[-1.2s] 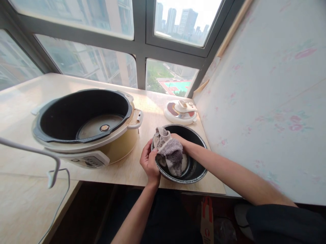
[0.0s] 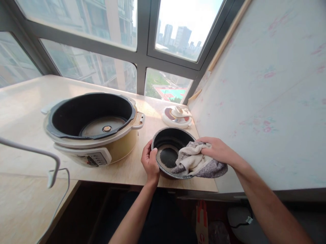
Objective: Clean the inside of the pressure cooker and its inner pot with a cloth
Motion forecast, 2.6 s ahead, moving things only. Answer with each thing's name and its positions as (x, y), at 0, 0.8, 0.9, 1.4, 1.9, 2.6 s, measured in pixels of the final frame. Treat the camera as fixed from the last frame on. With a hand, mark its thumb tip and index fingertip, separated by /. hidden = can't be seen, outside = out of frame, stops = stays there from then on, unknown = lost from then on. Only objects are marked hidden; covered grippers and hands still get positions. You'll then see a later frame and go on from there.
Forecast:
gray and cream cleaning cloth: (199, 161) (169, 162) (164, 152) (166, 132) (200, 146) (196, 178)
left hand: (155, 148)/(152, 141) (154, 148)/(153, 142) (153, 148)/(152, 143) (146, 147)/(153, 142) (155, 148)/(152, 143) (153, 148)/(152, 144)
right hand: (203, 149)/(193, 144) (170, 149)/(166, 139) (163, 138)/(159, 128) (167, 125)/(164, 117) (204, 133)/(200, 129) (206, 178)/(211, 172)

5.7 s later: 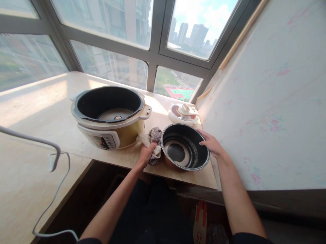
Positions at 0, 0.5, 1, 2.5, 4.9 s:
gray and cream cleaning cloth: (152, 142) (150, 146) (149, 142) (147, 146) (148, 146)
left hand: (156, 143)/(155, 144) (154, 146)/(153, 144) (154, 143)/(152, 143) (150, 148)/(151, 145) (152, 146)/(152, 144)
right hand: (199, 143)/(194, 129) (197, 153)/(202, 142) (199, 158)/(205, 141) (194, 160)/(198, 149) (197, 159)/(200, 144)

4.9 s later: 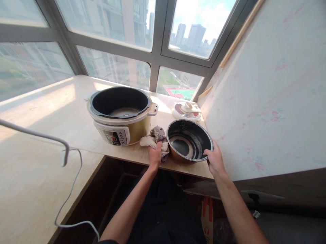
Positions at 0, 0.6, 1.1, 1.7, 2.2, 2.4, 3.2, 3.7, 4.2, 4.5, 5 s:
gray and cream cleaning cloth: (156, 141) (159, 141) (158, 143) (161, 140) (160, 140) (160, 146) (181, 138) (215, 135) (225, 134) (208, 129) (178, 128)
black-lined metal inner pot: (189, 142) (192, 144) (191, 143) (192, 146) (191, 142) (191, 142) (201, 132) (201, 132) (201, 132) (193, 138) (189, 138)
left hand: (160, 141)/(160, 140) (162, 141)/(162, 140) (163, 144)/(161, 142) (164, 141)/(164, 140) (164, 141)/(164, 141) (160, 142)/(160, 145) (184, 141)/(186, 135) (223, 163)/(217, 139) (181, 133)/(179, 122) (174, 138)/(170, 124) (173, 137)/(171, 124)
right hand: (203, 152)/(205, 138) (202, 133)/(202, 126) (203, 150)/(208, 140) (207, 142)/(201, 127) (200, 130)/(191, 121) (198, 130)/(192, 121) (210, 153)/(204, 130) (213, 134)/(212, 130) (227, 129)/(231, 126) (206, 123)/(208, 118) (177, 125)/(175, 117)

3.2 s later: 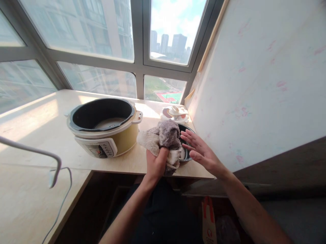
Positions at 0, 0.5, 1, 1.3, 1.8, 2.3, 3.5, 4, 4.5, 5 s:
gray and cream cleaning cloth: (163, 142) (195, 136) (207, 133) (193, 129) (165, 133) (172, 150) (175, 154) (176, 140) (215, 149) (201, 161)
black-lined metal inner pot: (183, 142) (183, 142) (183, 142) (176, 143) (174, 144) (176, 143) (176, 141) (176, 141) (175, 141) (178, 140)
left hand: (166, 145)/(168, 139) (205, 161)/(199, 139) (166, 138)/(164, 126) (162, 143)/(157, 129) (161, 142)/(158, 130) (161, 140)/(158, 130) (161, 144)/(156, 131) (160, 143)/(156, 131) (160, 143)/(157, 131) (169, 138)/(165, 128)
right hand: (189, 153)/(184, 132) (192, 135)/(193, 130) (208, 128)/(212, 124) (190, 125)/(192, 120) (163, 130)/(161, 122) (166, 146)/(162, 143) (171, 153)/(165, 154) (182, 140)/(173, 135) (217, 147)/(222, 144) (201, 159)/(204, 156)

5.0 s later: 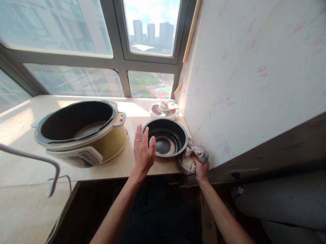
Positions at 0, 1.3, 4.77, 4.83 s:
gray and cream cleaning cloth: (192, 156) (196, 130) (129, 107) (121, 108)
left hand: (154, 138)/(151, 128) (147, 132)/(147, 138) (158, 153)/(158, 146) (137, 150)/(139, 142)
right hand: (192, 154)/(195, 151) (198, 132)/(204, 123) (121, 98)/(131, 96) (110, 96)/(121, 94)

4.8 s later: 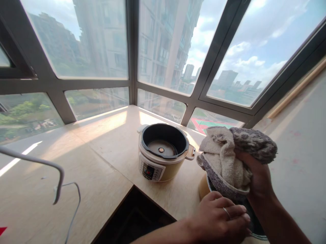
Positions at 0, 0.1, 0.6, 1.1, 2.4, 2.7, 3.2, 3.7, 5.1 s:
gray and cream cleaning cloth: (232, 157) (222, 154) (165, 123) (159, 128) (167, 155) (157, 154) (154, 141) (160, 149) hidden
left hand: (246, 227)/(245, 216) (231, 210)/(234, 201) (170, 115)/(175, 118) unknown
right hand: (231, 149)/(231, 145) (222, 143)/(222, 140) (165, 121)/(166, 114) (165, 128)/(167, 130) (182, 136)/(178, 133) stops

